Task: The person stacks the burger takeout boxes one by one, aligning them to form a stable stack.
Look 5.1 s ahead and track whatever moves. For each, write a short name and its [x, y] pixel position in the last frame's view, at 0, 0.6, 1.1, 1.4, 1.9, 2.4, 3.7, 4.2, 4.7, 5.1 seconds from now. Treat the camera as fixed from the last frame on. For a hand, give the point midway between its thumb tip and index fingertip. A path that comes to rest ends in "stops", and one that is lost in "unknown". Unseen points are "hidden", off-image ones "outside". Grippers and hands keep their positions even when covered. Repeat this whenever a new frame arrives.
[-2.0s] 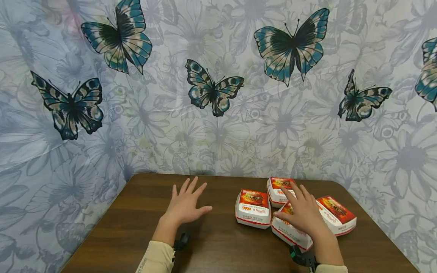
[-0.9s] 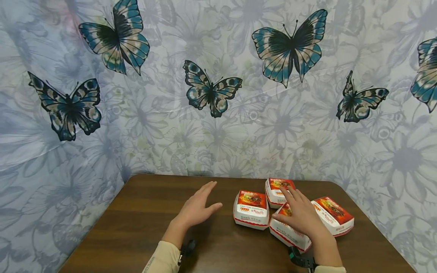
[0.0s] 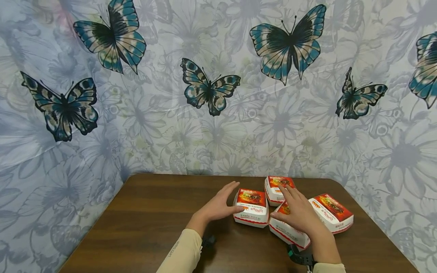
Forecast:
red and white burger box: [251, 208] [251, 208] [251, 208] [251, 208] [250, 210] [244, 214] [234, 220] stops
red and white burger box: [290, 227] [290, 227] [290, 227] [290, 227] [290, 224] [289, 225] [285, 223] [284, 223] [280, 217] [276, 209]
left hand: [242, 196] [246, 195] [248, 196] [248, 199] [245, 204] [238, 207] [228, 215] stops
right hand: [276, 201] [275, 201] [283, 206] [289, 212] [292, 221] [292, 222] [288, 221] [287, 219] [285, 214] [281, 207]

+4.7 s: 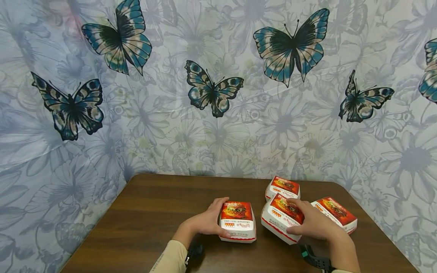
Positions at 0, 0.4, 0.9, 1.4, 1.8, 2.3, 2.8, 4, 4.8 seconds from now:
red and white burger box: [238, 221] [239, 221] [239, 222] [239, 226] [238, 228] [240, 233] stops
red and white burger box: [283, 218] [279, 211] [266, 208] [257, 208] [253, 211] [249, 211] [242, 212] stops
left hand: [230, 216] [231, 216] [232, 217] [233, 217] [234, 217] [233, 215] [231, 212] [227, 204] [233, 201]
right hand: [287, 216] [284, 208] [272, 207] [262, 208] [258, 209] [254, 211] [247, 212] [243, 211] [248, 203]

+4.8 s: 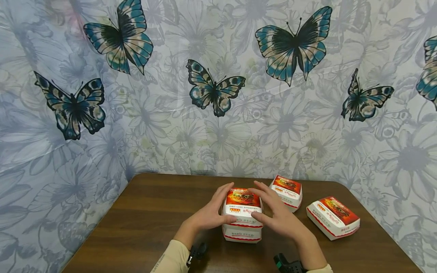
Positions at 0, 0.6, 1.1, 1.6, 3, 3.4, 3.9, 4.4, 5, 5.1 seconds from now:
red and white burger box: [285, 192] [285, 192] [284, 192] [284, 192] [283, 197] [282, 198] [279, 200] stops
right hand: [250, 202] [279, 186] [287, 191] [288, 198] [285, 208] [285, 210] [284, 206] [283, 208] [285, 205] [285, 205]

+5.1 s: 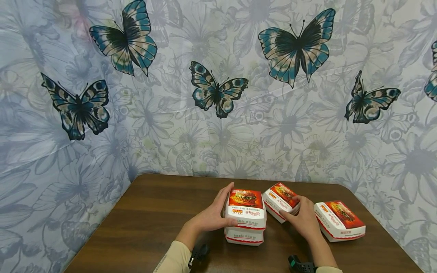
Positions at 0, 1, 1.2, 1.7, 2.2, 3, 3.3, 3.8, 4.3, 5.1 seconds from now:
red and white burger box: [282, 202] [282, 184] [281, 180] [276, 174] [263, 184] [253, 193] [249, 193] stops
right hand: [288, 207] [290, 192] [290, 190] [288, 184] [277, 190] [268, 194] [263, 194] [261, 194] [262, 193] [296, 180]

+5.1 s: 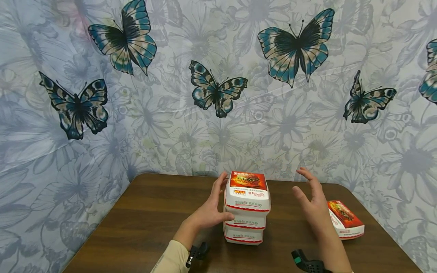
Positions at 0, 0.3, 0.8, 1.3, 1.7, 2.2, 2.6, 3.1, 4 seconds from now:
red and white burger box: [340, 220] [340, 220] [340, 220] [340, 220] [336, 220] [334, 219] [331, 217] [323, 213] [319, 212]
right hand: [296, 179] [305, 179] [326, 186] [333, 195] [336, 203] [334, 210] [332, 208] [322, 207] [323, 208]

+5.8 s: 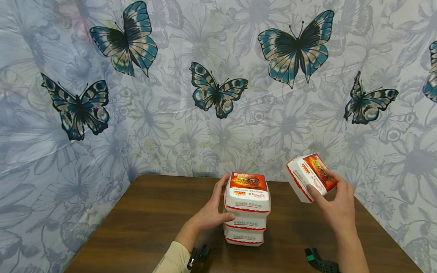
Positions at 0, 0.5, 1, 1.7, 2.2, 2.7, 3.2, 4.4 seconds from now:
red and white burger box: [311, 177] [300, 174] [285, 173] [274, 179] [273, 179] [271, 176] [264, 175] [252, 177]
right hand: [320, 179] [312, 175] [300, 176] [291, 178] [287, 177] [283, 178] [279, 179] [269, 183]

